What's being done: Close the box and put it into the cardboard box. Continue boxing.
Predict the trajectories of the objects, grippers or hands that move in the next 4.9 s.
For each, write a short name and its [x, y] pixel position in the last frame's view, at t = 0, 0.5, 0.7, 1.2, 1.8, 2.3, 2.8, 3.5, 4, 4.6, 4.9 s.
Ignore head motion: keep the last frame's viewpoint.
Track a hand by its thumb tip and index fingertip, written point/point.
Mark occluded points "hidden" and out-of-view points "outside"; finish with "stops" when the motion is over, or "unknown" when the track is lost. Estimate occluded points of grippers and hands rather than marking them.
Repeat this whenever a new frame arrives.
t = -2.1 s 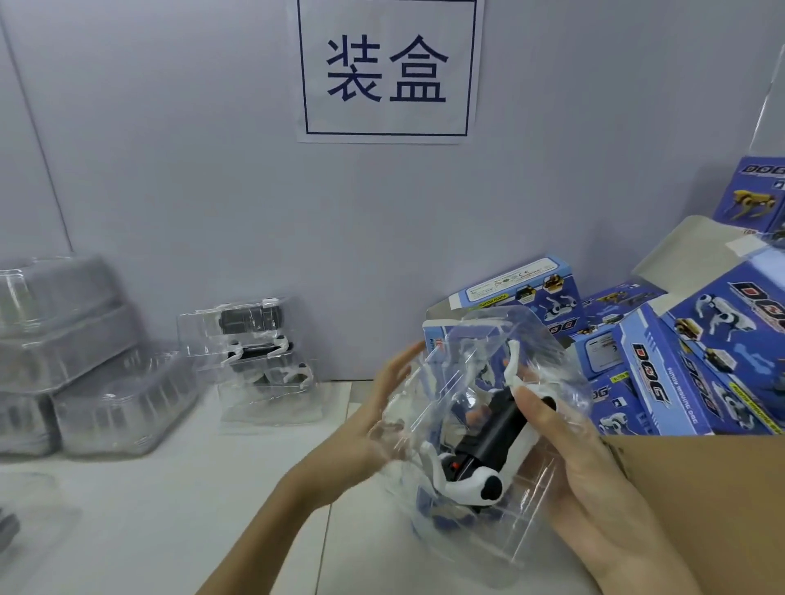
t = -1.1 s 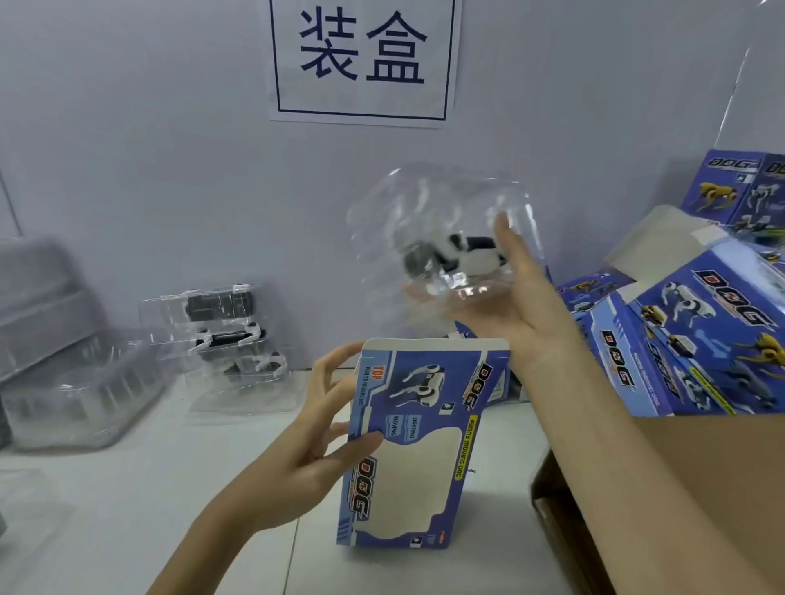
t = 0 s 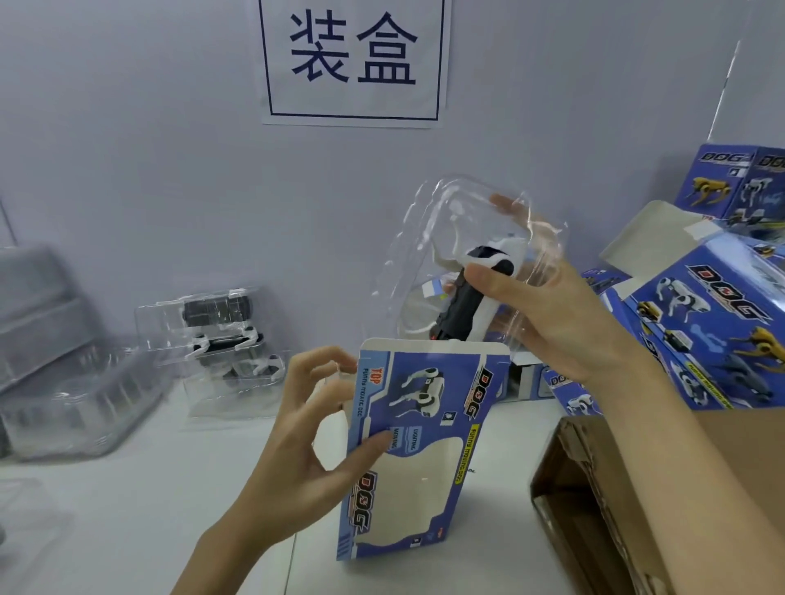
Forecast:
blue DOG toy box: [415, 451] [402, 445] [398, 444] [394, 446] [402, 442] [405, 439] [395, 433] [417, 443] [341, 421] [321, 419] [321, 421]
robot dog in clear plastic tray: [466, 280] [402, 303] [405, 304] [394, 440] [396, 473] [398, 477] [407, 428] [416, 376] hidden hidden hidden
left hand: [387, 430]/[378, 378] [371, 427]/[347, 361] [369, 417]/[354, 364] [364, 418]/[343, 357] [372, 414]/[355, 351] [379, 432]/[357, 361] [399, 428]/[394, 377] [383, 483]/[343, 389] [325, 400]/[313, 388] [297, 395]/[296, 410] [301, 397]/[298, 413]
right hand: [475, 275]/[490, 207] [433, 292]/[428, 248] [477, 315]/[481, 267] [422, 413]/[440, 366] [427, 409]/[457, 362] [433, 402]/[458, 351] [433, 414]/[447, 377] [425, 430]/[468, 362] [421, 423]/[420, 405] [387, 447]/[400, 407] [384, 449]/[397, 406]

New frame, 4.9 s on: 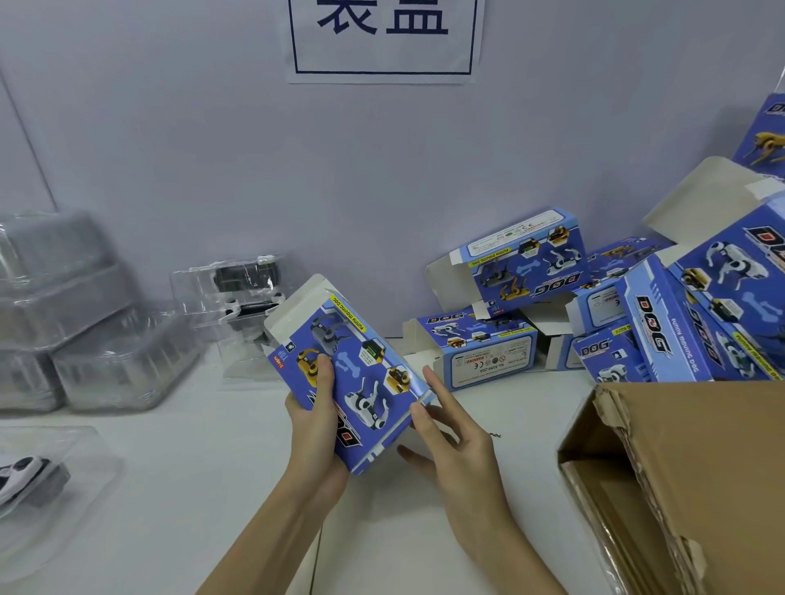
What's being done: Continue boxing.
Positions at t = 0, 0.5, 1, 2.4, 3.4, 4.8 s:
blue DOG toy box: [351, 383] [387, 389] [395, 408] [404, 414] stops
left hand: [331, 359]/[328, 375] [360, 362]/[370, 362] [385, 390]/[352, 349] [381, 366]/[386, 366] [373, 348]/[377, 339] [385, 369]/[378, 365]
right hand: [414, 409]/[426, 370] [420, 418]/[442, 368] [434, 405]/[455, 355] [443, 360]/[435, 366] [454, 353]/[442, 329] [460, 352]/[438, 346]

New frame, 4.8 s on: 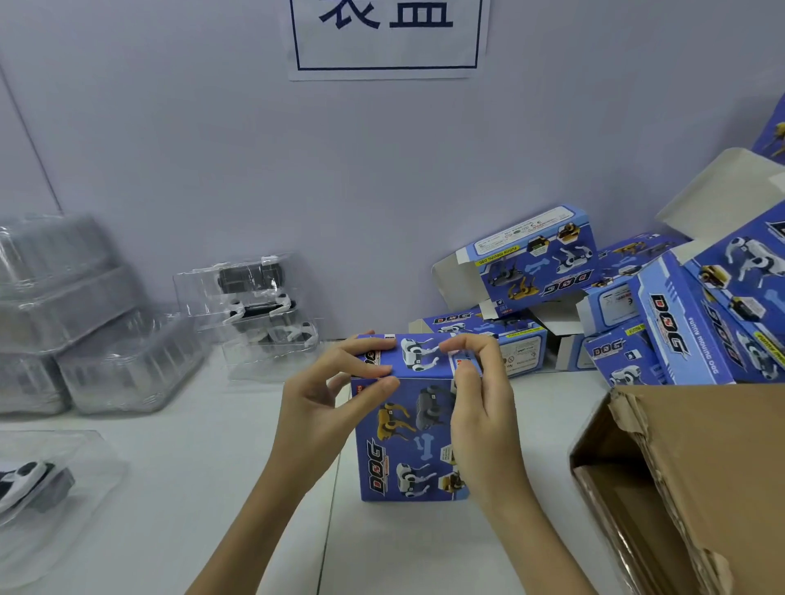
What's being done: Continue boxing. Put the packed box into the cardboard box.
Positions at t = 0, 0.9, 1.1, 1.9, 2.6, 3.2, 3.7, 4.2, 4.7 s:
blue DOG toy box: [415, 420] [414, 374] [408, 396] [409, 389] [406, 340] outside hidden hidden hidden
robot dog in clear plastic tray: hidden hidden [417, 365] [409, 384] [411, 334] hidden hidden hidden hidden
blue DOG toy box: [500, 341] [500, 341] [500, 341] [500, 341] [500, 341] [500, 341] [500, 341] [500, 341] [430, 362]
left hand: [391, 373]/[384, 368] [347, 350]/[344, 338] [350, 344]/[390, 369] [357, 376]/[356, 349] [256, 334]/[325, 333] [319, 354]/[370, 394] [359, 394]/[376, 423] [373, 413]/[381, 439] [364, 422]/[363, 425]
right hand: [468, 354]/[446, 349] [417, 425]/[454, 359] [414, 450]/[422, 372] [466, 389]/[485, 331] [461, 387]/[462, 372] [779, 302]/[701, 286] [464, 399]/[464, 390] [420, 382]/[461, 318] [476, 364]/[474, 347]

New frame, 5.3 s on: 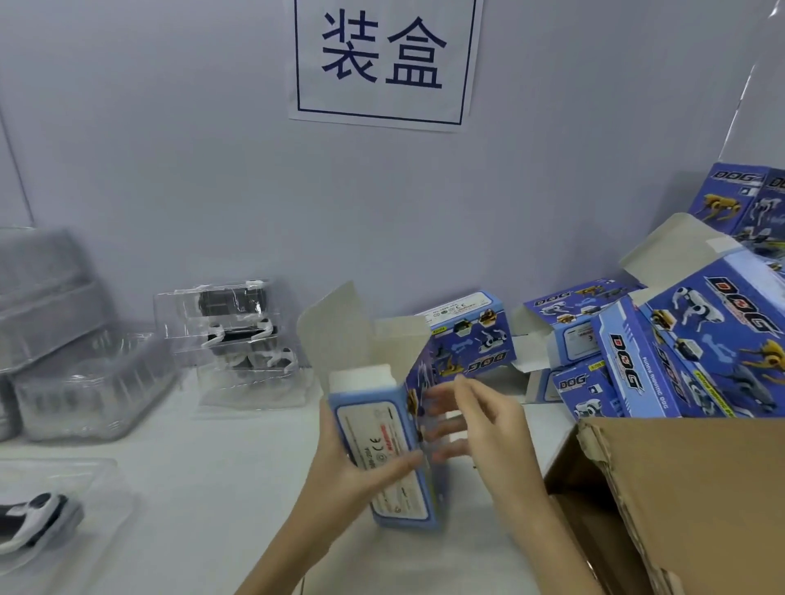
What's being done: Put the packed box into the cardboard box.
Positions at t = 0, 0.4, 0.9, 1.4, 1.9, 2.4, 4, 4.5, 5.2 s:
blue DOG toy box: [390, 436] [391, 425] [404, 415] [392, 420] [406, 456] [418, 417] [444, 401] [436, 409] [395, 427]
robot dog in clear plastic tray: [34, 525] [34, 525] [34, 525] [34, 525] [34, 525] [34, 525] [232, 489] [261, 343] [352, 295]
left hand: [422, 467]/[372, 400] [347, 410]/[369, 392] [358, 424]/[365, 378] [439, 458]/[340, 353] [356, 440]/[377, 420] [404, 419]/[370, 365] [202, 494]/[277, 431] [271, 361]/[254, 352] [352, 321]/[327, 302]
right hand: [456, 379]/[432, 394] [429, 408]/[422, 408] [429, 464]/[437, 392] [378, 520]/[400, 416] [428, 451]/[411, 424] [420, 428]/[446, 380] [451, 418]/[477, 381] [443, 418]/[456, 382] [412, 302]/[448, 260]

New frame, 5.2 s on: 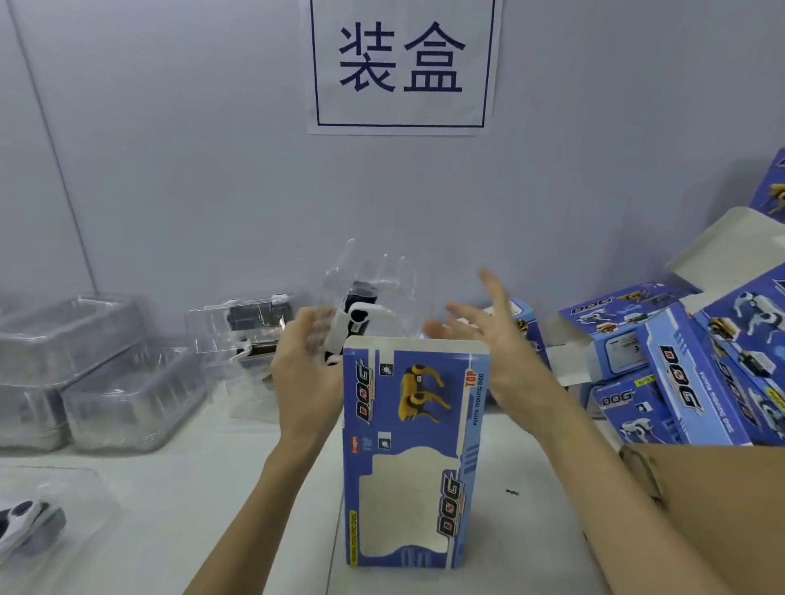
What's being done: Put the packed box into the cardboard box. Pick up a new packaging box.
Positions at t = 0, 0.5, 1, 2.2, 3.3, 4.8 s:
blue DOG toy box: [411, 460] [411, 460] [411, 460] [438, 452] [440, 433] [437, 445]
robot dog in clear plastic tray: [362, 313] [405, 303] [444, 293] [445, 310] [438, 437] [434, 487]

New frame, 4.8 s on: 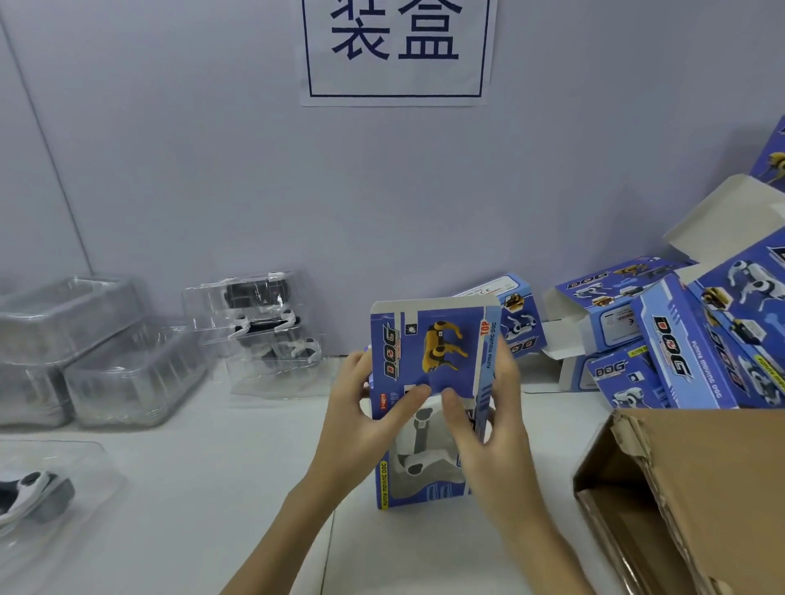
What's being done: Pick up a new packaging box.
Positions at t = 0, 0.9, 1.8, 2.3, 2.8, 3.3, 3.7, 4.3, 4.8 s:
blue DOG toy box: [432, 411] [439, 444] [439, 441] [441, 446] [444, 444] [440, 444] [433, 435] stops
robot dog in clear plastic tray: [427, 442] [428, 377] [436, 374] [438, 379] hidden hidden hidden hidden hidden
left hand: [424, 380]/[406, 347] [387, 371]/[354, 325] [418, 381]/[424, 359] [423, 379]/[423, 392] [425, 380]/[380, 346] [402, 369]/[407, 355] [390, 363]/[392, 359] [399, 364]/[394, 357] [388, 366]/[396, 361]
right hand: [442, 389]/[484, 335] [465, 402]/[451, 399] [465, 392]/[502, 344] [487, 387]/[483, 378] [490, 373]/[485, 356] [493, 380]/[509, 350] [475, 388]/[479, 352] [478, 385]/[472, 362] [465, 392]/[466, 365]

